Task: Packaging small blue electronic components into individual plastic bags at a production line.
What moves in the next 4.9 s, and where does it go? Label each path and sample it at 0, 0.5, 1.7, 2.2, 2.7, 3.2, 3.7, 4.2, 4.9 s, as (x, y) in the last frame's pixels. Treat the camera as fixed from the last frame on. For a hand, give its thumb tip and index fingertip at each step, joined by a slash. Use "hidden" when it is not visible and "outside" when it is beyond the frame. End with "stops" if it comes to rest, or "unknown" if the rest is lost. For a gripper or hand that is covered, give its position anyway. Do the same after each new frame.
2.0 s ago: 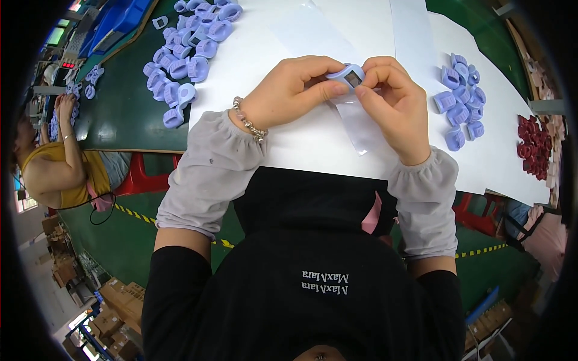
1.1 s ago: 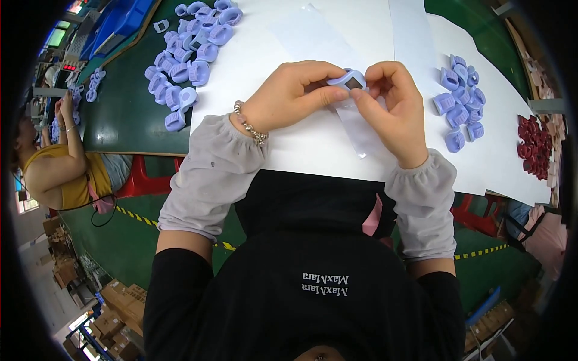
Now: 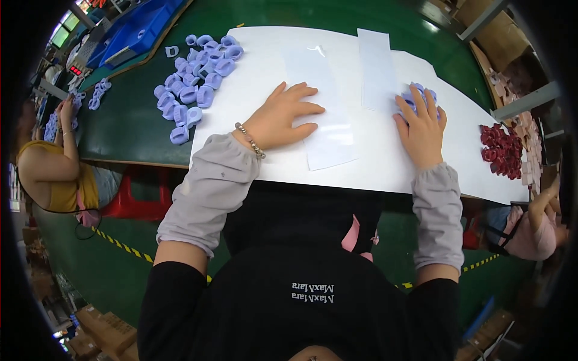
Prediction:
blue finger counter: (193, 116) (193, 116) (341, 85) (338, 77) (337, 77) (332, 73) (329, 78) (333, 86) (333, 84)
left hand: (309, 128)/(319, 112) (312, 124)/(320, 110) (328, 85)/(338, 71) (332, 88)/(337, 78) (331, 90)/(340, 82) (328, 83)/(332, 78) (326, 104)/(325, 76) (327, 106)/(329, 86) (328, 106)/(329, 85)
right hand: (402, 117)/(404, 99) (424, 106)/(428, 92) (339, 100)/(337, 90) (346, 94)/(344, 73) (346, 95)/(342, 73) (347, 120)/(341, 98) (346, 110)/(341, 90) (346, 107)/(345, 99) (349, 108)/(346, 100)

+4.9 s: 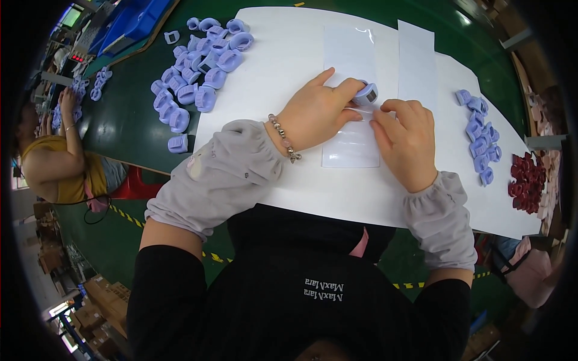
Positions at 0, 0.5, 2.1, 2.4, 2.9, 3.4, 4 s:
blue finger counter: (366, 94) (366, 92) (383, 104) (383, 105) (393, 113) (416, 113) (446, 114)
blue finger counter: (229, 60) (229, 60) (229, 60) (229, 60) (229, 60) (277, 51) (371, 86)
left hand: (357, 117)/(361, 92) (356, 116)/(361, 89) (374, 119)/(379, 106) (372, 121)/(379, 107) (375, 125)/(370, 92) (272, 52)/(266, 47) (363, 97)/(373, 86)
right hand: (381, 124)/(379, 114) (380, 126)/(381, 121) (391, 117)/(394, 114) (390, 118)/(394, 114) (401, 110)/(398, 97) (408, 100)/(414, 71) (371, 106)/(372, 73)

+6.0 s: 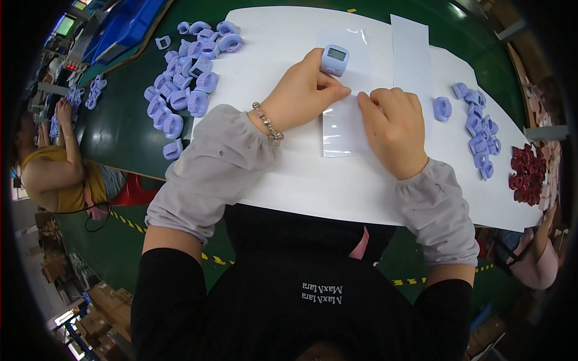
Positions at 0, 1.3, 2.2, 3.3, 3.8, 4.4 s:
blue finger counter: (334, 60) (368, 91) (368, 92) hidden hidden hidden
blue finger counter: (230, 42) (230, 42) (230, 42) (317, 46) (349, 94) (363, 83)
glossy plastic film sheet: (348, 97) (354, 112) stops
left hand: (346, 91)/(330, 71) (365, 109)/(364, 94) (362, 110)/(362, 93) (308, 46)/(308, 49) (354, 89)/(348, 104) (354, 98)/(364, 85)
right hand: (367, 107)/(363, 97) (378, 108)/(380, 103) (376, 102)/(379, 97) (414, 93)/(411, 77) (360, 106)/(355, 67) (373, 102)/(364, 68)

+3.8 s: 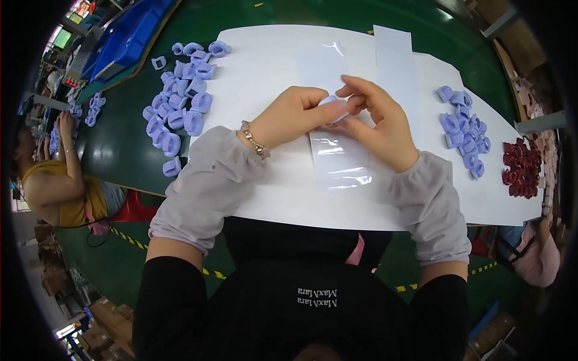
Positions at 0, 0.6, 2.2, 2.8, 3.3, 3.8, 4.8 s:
blue finger counter: (332, 108) (345, 97) (346, 100) (320, 73) (325, 75) (330, 77) (351, 101)
glossy plastic film sheet: (335, 128) (335, 128) (335, 128) (329, 115) (341, 104) (339, 106) (343, 132)
left hand: (337, 103)/(334, 117) (338, 111)/(347, 98) (338, 114)/(349, 102) (322, 84)/(325, 83) (336, 111)/(328, 83) (337, 107)/(328, 84) (338, 114)/(348, 100)
right hand: (344, 119)/(338, 82) (356, 114)/(346, 82) (353, 119)/(346, 85) (345, 137)/(337, 118) (355, 114)/(356, 103) (352, 115)/(353, 105) (362, 113)/(365, 110)

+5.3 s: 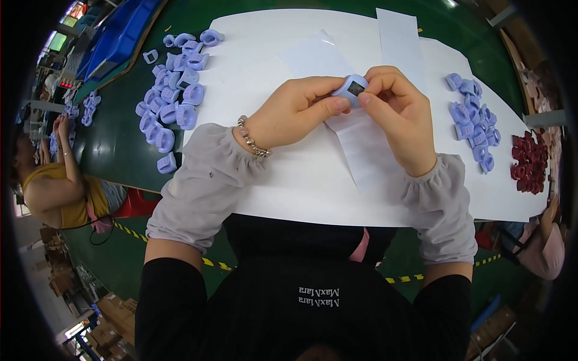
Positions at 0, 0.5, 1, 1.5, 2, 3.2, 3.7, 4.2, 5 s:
blue finger counter: (352, 88) (353, 92) (357, 98) (336, 69) (345, 81) (340, 78) (343, 87) (342, 87) (356, 93)
glossy plastic film sheet: (346, 121) (346, 121) (346, 121) (332, 106) (340, 110) (327, 106) (338, 110) stops
left hand: (340, 104)/(350, 88) (341, 107)/(350, 92) (344, 113)/(352, 97) (329, 76)/(341, 77) (342, 93)/(346, 87) (329, 95)/(340, 80) (332, 100)/(345, 88) (332, 101)/(345, 88) (342, 105)/(357, 98)
right hand: (365, 99)/(369, 97) (364, 103)/(368, 99) (370, 87)/(357, 80) (354, 130)/(347, 99) (355, 127)/(353, 103) (359, 108)/(357, 63) (357, 116)/(351, 73) (355, 115)/(350, 73) (363, 112)/(357, 85)

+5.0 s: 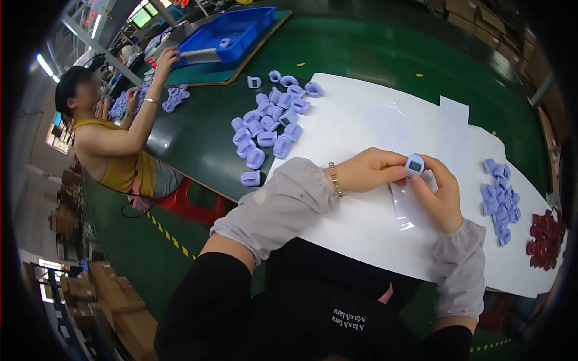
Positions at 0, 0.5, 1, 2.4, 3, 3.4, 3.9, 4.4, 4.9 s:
blue finger counter: (415, 165) (300, 19) hidden hidden hidden hidden hidden hidden hidden
blue finger counter: (313, 89) (313, 89) (311, 89) (419, 155) (417, 153) (418, 155) (397, 124) (400, 125) (401, 126)
glossy plastic film sheet: (396, 171) (396, 171) (396, 171) (396, 171) (396, 171) (408, 178) (417, 159) (418, 158) (412, 161)
left hand: (403, 173)/(414, 170) (290, 29)/(307, 36) (313, 80)/(307, 71) (410, 165)/(417, 158) (411, 165)/(419, 159) (411, 164)/(419, 159) (406, 156)/(399, 131) (406, 159)/(400, 128) (406, 165)/(403, 128)
right hand: (416, 181)/(416, 159) (420, 176)/(423, 148) (414, 178)/(413, 162) (422, 175)/(425, 144) (429, 179)/(428, 150) (422, 188)/(419, 162) (421, 168)/(423, 156) (427, 165)/(429, 164) (426, 170)/(426, 160)

